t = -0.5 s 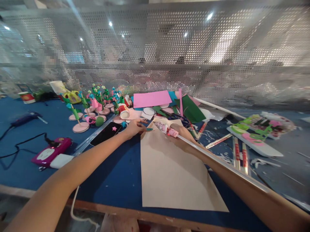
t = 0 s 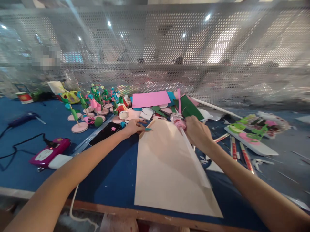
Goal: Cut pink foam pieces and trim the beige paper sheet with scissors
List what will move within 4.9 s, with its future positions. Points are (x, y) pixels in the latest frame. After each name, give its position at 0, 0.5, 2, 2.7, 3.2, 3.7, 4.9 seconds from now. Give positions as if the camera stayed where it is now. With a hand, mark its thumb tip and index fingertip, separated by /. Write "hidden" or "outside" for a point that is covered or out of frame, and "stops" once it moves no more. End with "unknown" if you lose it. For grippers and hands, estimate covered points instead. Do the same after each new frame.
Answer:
beige paper sheet: (170, 168) (152, 170) (140, 184) (140, 184) (142, 184) (143, 183) (151, 168)
pink hot glue gun: (179, 122) (207, 145) stops
left hand: (149, 129)/(147, 124) (144, 129)/(145, 124) (147, 140)/(149, 133) (148, 143)/(150, 135) (149, 143)/(150, 135) (147, 142)/(148, 135) (145, 132)/(146, 126)
right hand: (182, 127)/(184, 125) (185, 132)/(189, 126) (156, 135)/(154, 136) (155, 139)/(155, 138) (155, 139)/(156, 137) (157, 138)/(156, 136) (183, 126)/(188, 124)

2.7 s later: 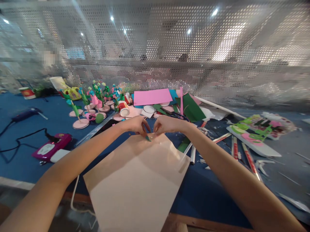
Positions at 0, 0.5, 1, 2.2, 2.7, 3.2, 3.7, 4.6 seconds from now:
beige paper sheet: (139, 180) (141, 180) (143, 179) (151, 165) (151, 163) (152, 159) (150, 163) (150, 164)
pink hot glue gun: (207, 144) (207, 144) (207, 144) (207, 144) (199, 137) (198, 121) (162, 136) (159, 136)
left hand: (148, 140)/(150, 133) (149, 141)/(151, 133) (148, 140)/(148, 133) (146, 130)/(146, 124) (146, 130)/(147, 123) (145, 122)/(144, 126) stops
right hand: (155, 136)/(155, 136) (155, 137)/(156, 135) (157, 136)/(156, 134) (184, 124)/(189, 123) (198, 140)/(202, 138) (189, 123)/(194, 128) (161, 138)/(164, 136) (157, 138)/(160, 135)

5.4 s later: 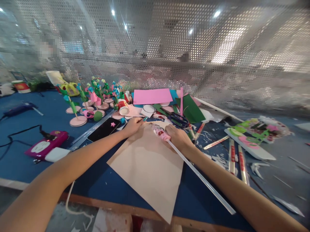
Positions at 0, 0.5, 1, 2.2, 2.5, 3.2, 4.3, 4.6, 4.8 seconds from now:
beige paper sheet: (149, 164) (151, 163) (144, 159) (140, 160) (141, 160) (139, 159) stops
pink hot glue gun: (162, 134) (193, 124) (205, 147) stops
left hand: (144, 121)/(141, 126) (144, 122)/(143, 126) (144, 120)/(145, 122) (146, 120)/(146, 123) (146, 120)/(145, 124) (145, 121)/(145, 122) (145, 123)/(146, 119) (144, 121)/(143, 123) (144, 122)/(143, 123)
right hand: (163, 137)/(165, 134) (192, 129)/(202, 123) (179, 123)/(185, 123) (150, 118)/(161, 123) (152, 118)/(160, 124) (152, 119)/(159, 125) (152, 120)/(156, 124) stops

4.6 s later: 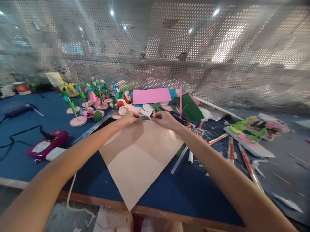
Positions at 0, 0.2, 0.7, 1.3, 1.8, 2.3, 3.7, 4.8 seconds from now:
beige paper sheet: (139, 157) (138, 157) (139, 155) (140, 156) (142, 157) (144, 158) (159, 103) (143, 95)
blue-handled scissors: (178, 118) (178, 118) (178, 118) (178, 118) (178, 118) hidden hidden (172, 115)
left hand: (143, 120)/(142, 123) (143, 121)/(142, 122) (142, 120)/(143, 118) (144, 118)/(142, 122) (146, 116)/(141, 122) (146, 120)/(144, 121) (135, 100)/(127, 88) (145, 119)/(142, 112)
right hand: (151, 119)/(154, 123) (150, 119)/(154, 123) (151, 115)/(155, 121) (152, 112)/(164, 118) (153, 109)/(162, 118) (155, 106)/(161, 117) (187, 89)/(189, 94) (170, 123)/(176, 115)

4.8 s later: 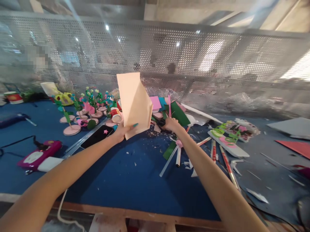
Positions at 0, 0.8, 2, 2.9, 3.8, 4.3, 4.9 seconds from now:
beige paper sheet: (134, 104) (123, 102) (118, 94) (116, 94) (116, 95) (117, 95) (120, 96)
blue-handled scissors: (160, 122) (164, 117) (153, 130) (155, 129) stops
left hand: (136, 126)/(134, 120) (134, 125)/(131, 117) (132, 116)/(132, 111) (134, 119)/(133, 114) (135, 120)/(133, 116) stops
right hand: (160, 129)/(165, 121) (160, 117)/(161, 119) (148, 125)/(149, 134) (149, 124)/(152, 134) (150, 126)/(154, 135) (150, 125)/(156, 136) (150, 125)/(157, 135)

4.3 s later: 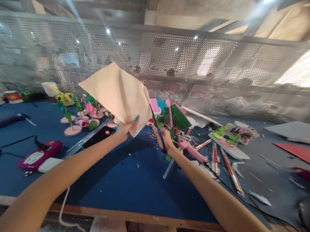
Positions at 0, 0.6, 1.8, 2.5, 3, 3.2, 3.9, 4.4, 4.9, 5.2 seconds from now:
beige paper sheet: (120, 96) (123, 97) (129, 100) (130, 101) (130, 101) (122, 94) (155, 108) (162, 106) (154, 117) (153, 120)
blue-handled scissors: (158, 130) (159, 130) (159, 130) (159, 130) (159, 129) (160, 130) (187, 118) (181, 128) (161, 130) (153, 134)
left hand: (137, 122)/(135, 117) (140, 123)/(137, 117) (141, 126)/(139, 119) (142, 125)/(140, 120) (140, 123)/(138, 119) (134, 117)/(131, 112) (136, 131)/(138, 123) (142, 127)/(143, 126) (131, 112)/(128, 112) (132, 117)/(129, 120)

